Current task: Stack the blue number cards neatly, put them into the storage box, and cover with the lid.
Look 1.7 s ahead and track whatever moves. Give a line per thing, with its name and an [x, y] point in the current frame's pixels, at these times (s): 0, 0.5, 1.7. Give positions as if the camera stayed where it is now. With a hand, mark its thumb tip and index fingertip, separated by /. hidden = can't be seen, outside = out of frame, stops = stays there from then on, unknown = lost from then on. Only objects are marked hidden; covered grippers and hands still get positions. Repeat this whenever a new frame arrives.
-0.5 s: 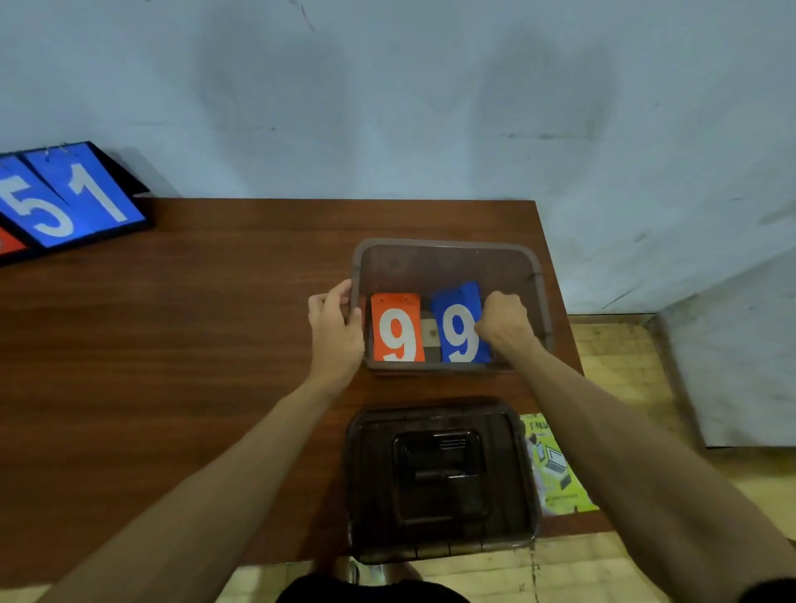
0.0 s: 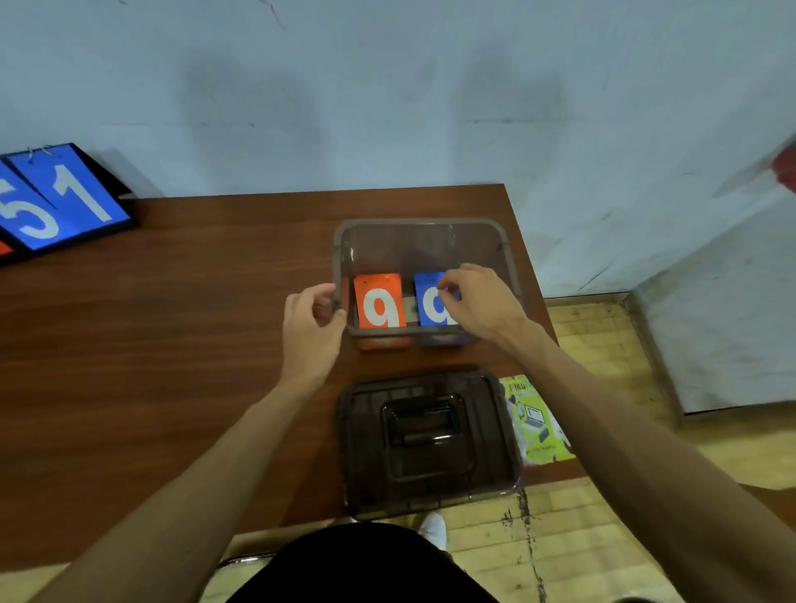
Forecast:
dark translucent box lid with handle: [428, 440] [434, 446] [431, 273]
left hand: [339, 308]/[335, 283] [359, 454]/[340, 434] [346, 273]/[333, 247]
right hand: [445, 289]/[441, 289] [500, 427]/[510, 410] [510, 266]/[512, 254]

